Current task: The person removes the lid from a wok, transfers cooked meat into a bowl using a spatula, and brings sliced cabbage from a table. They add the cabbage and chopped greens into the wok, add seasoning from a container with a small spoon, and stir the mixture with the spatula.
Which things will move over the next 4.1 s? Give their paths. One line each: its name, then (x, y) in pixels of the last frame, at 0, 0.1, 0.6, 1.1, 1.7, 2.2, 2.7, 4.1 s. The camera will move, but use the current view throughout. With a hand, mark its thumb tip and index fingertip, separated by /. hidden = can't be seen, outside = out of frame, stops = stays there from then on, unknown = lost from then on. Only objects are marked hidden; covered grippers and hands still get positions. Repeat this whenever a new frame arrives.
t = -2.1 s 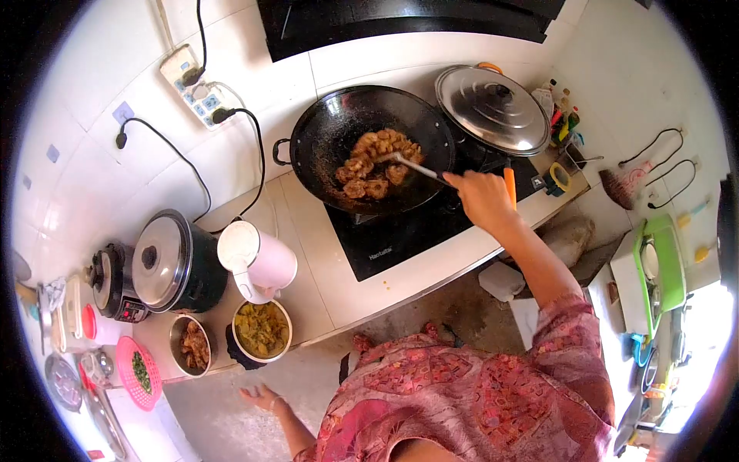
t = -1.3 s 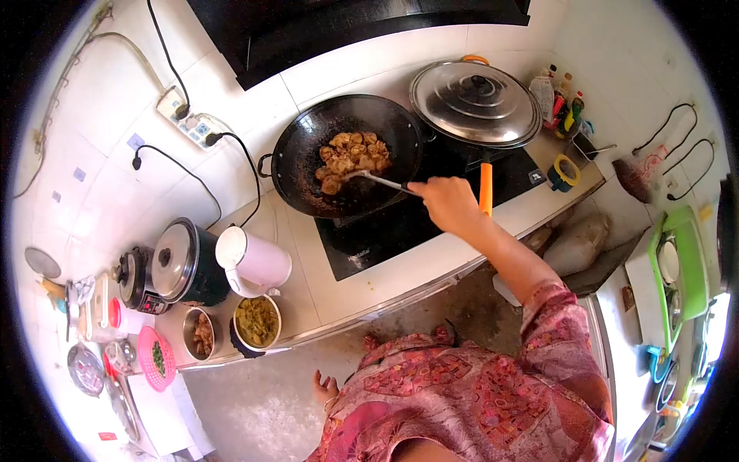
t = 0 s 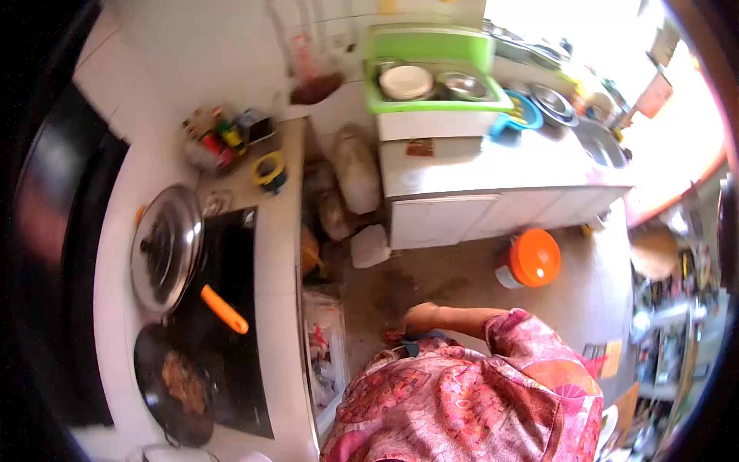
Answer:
light pink plastic colander: hidden hidden outside outside outside outside outside (571, 449)
sliced cabbage: hidden hidden outside outside outside outside outside (566, 443)
left hand: (343, 380)/(329, 375) (341, 368)/(329, 361) (354, 344)/(346, 333) (413, 348)/(410, 333) (491, 370)/(494, 359) (524, 361)/(525, 353) (538, 385)/(538, 376) outside/(524, 450)
right hand: (391, 335)/(387, 332) (459, 315)/(460, 314) (465, 393)/(464, 396) (463, 380)/(461, 379) (482, 458)/(480, 458) (527, 461)/(521, 458) outside outside

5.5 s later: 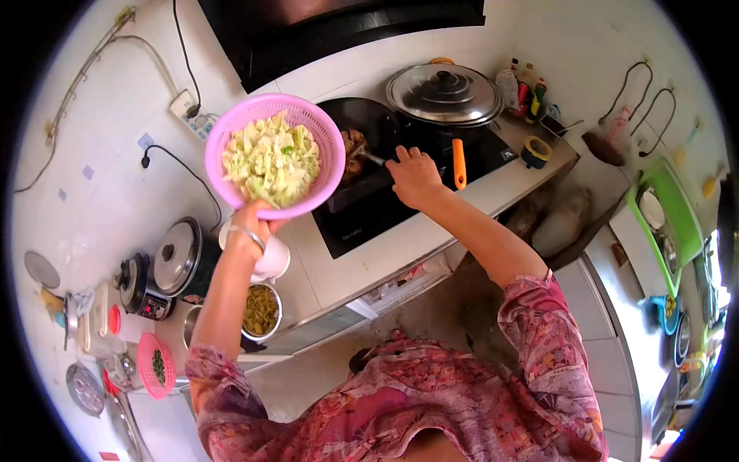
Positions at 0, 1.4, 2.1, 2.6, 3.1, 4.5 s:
metal spatula with black handle: (376, 159) (398, 110) (416, 123) (362, 124) (353, 156) (379, 120)
light pink plastic colander: (275, 156) (323, 86) (241, 145) (242, 247) (255, 245) (236, 273)
sliced cabbage: (271, 159) (342, 147) (342, 147) (328, 141) (336, 151) (336, 156)
left hand: (266, 199)/(268, 196) (276, 147)/(270, 101) (257, 210)/(240, 207) (282, 301)/(267, 302) (293, 301)/(282, 300) (280, 320)/(268, 323)
right hand: (402, 178)/(394, 160) (420, 115)/(409, 100) (461, 119)/(445, 111) (396, 119)/(389, 116) (386, 154)/(369, 144) (415, 116)/(401, 106)

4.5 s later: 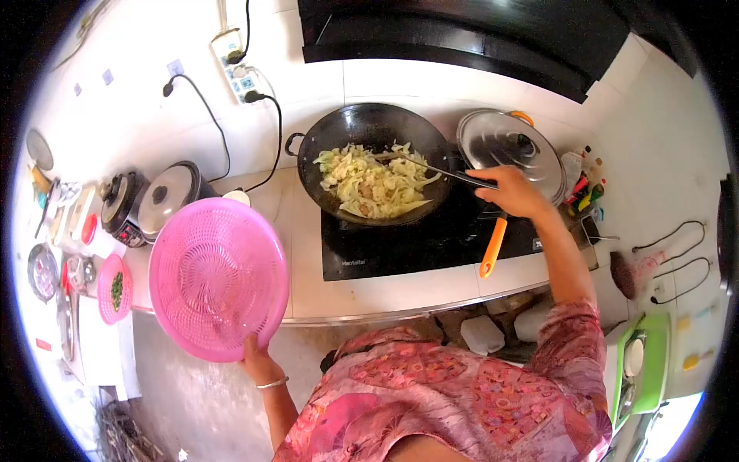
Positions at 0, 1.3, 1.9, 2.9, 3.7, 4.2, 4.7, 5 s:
metal spatula with black handle: (441, 172) (417, 204) (378, 160) (390, 224) stops
light pink plastic colander: (219, 278) (172, 324) (157, 379) (114, 303) (68, 230) (74, 210) stops
sliced cabbage: (375, 180) (354, 182) (373, 169) stops
left hand: (251, 331)/(237, 324) (201, 364)/(203, 358) (189, 398)/(188, 388) (120, 322)/(121, 320) (69, 239)/(72, 237) (71, 218)/(77, 217) (105, 290)/(104, 285) (125, 297)/(113, 287)
right hand: (482, 191)/(473, 170) (465, 231)/(458, 203) (406, 182)/(405, 163) (375, 237)/(397, 213) (203, 298)/(203, 284) (146, 303)/(146, 293) stops

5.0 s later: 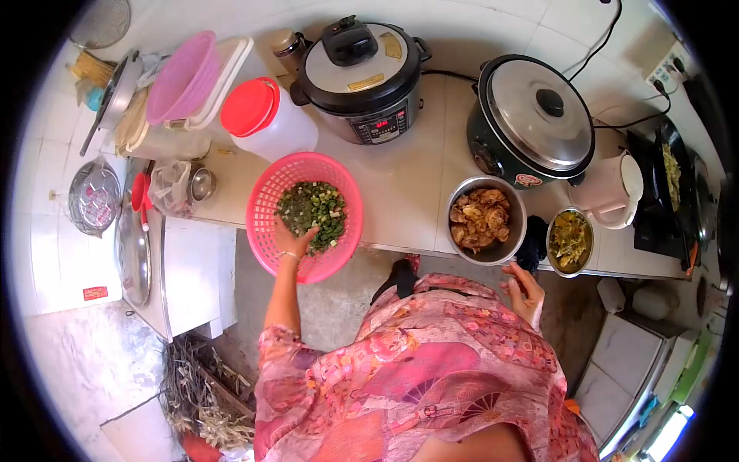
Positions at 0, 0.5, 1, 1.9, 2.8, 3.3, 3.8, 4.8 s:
chopped green onions: (312, 215) (324, 205) (325, 205) (341, 206) (674, 177) stops
left hand: (315, 225)/(280, 207) (347, 194)/(318, 177) (345, 192)/(335, 180) (334, 172)/(345, 177) (706, 169)/(696, 158) (702, 163)/(702, 167) (557, 157)/(547, 135) (337, 209)/(314, 195)
right hand: (512, 277)/(512, 259) (514, 288)/(516, 272) (508, 290)/(509, 274) (528, 292)/(530, 278) (590, 345)/(592, 338) (591, 335)/(593, 328) (580, 316)/(577, 305) (549, 318)/(546, 309)

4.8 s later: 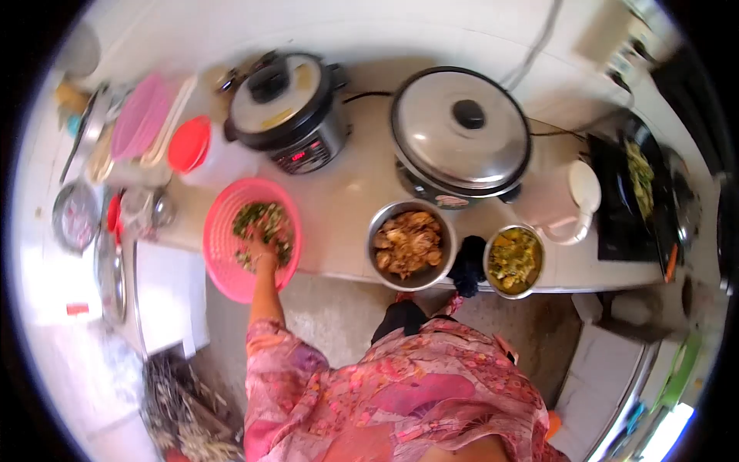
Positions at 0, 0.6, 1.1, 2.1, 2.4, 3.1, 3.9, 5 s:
metal spatula with black handle: (655, 243) (655, 243) (655, 243) (655, 243) (655, 243) (655, 243) (655, 243) (668, 232)
blue seasoning container with yellow lid: (673, 275) (673, 275) (673, 275) (673, 275) (673, 275) (673, 275) (672, 302) (622, 331)
left hand: (282, 228)/(262, 213) (255, 213)/(265, 212) (536, 178)/(534, 154) (677, 194)/(684, 181) (670, 185)/(678, 175) (687, 298)/(683, 293) (673, 296)/(665, 302) (614, 351)/(609, 351)
right hand: (500, 342)/(497, 332) (505, 356)/(507, 348) (548, 377)/(551, 367) (604, 377)/(603, 370) (608, 364)/(613, 356) (645, 344)/(644, 339) (656, 347)/(656, 342) (671, 271)/(672, 267)

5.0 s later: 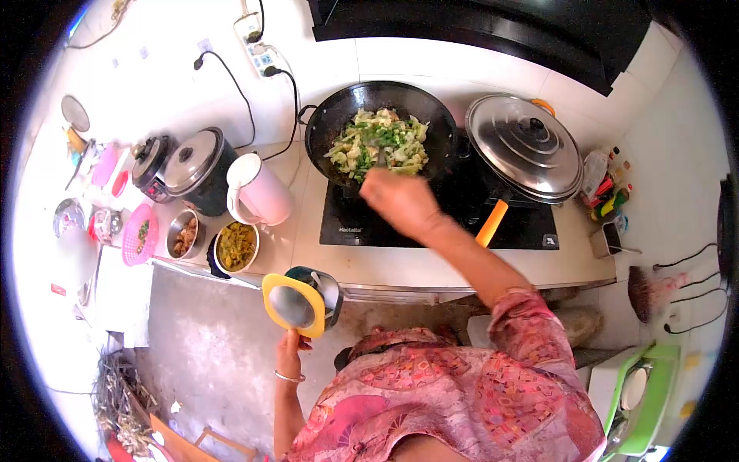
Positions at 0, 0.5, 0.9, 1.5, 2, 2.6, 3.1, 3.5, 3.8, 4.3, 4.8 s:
metal spatula with black handle: (381, 164) (467, 123) (440, 150) hidden hidden hidden (421, 164) stops
blue seasoning container with yellow lid: (304, 301) (308, 257) (318, 230) (309, 196) (300, 188) (308, 163) (300, 152) (296, 159) (297, 160) (304, 161) (298, 163)
small white spoon: hidden (329, 212) (329, 212) (329, 212) (327, 173) (347, 174) (376, 106) (396, 75) (390, 70) (363, 111) (336, 155)
left hand: (290, 324)/(307, 333) (289, 285)/(308, 297) (294, 254)/(314, 269) (273, 211)/(291, 231) (269, 205)/(286, 224) (279, 178)/(291, 200) (272, 171)/(288, 189) (268, 178)/(284, 193) (267, 179)/(285, 197) stops
right hand: (362, 205)/(361, 197) (503, 87)/(495, 93) (477, 132)/(472, 136) (369, 169)/(361, 157) (339, 173)/(345, 169) (357, 164)/(362, 170) (395, 99)/(396, 106) (415, 67)/(418, 71) (415, 69)/(416, 72) (347, 156)/(352, 152) (353, 143)/(358, 149)

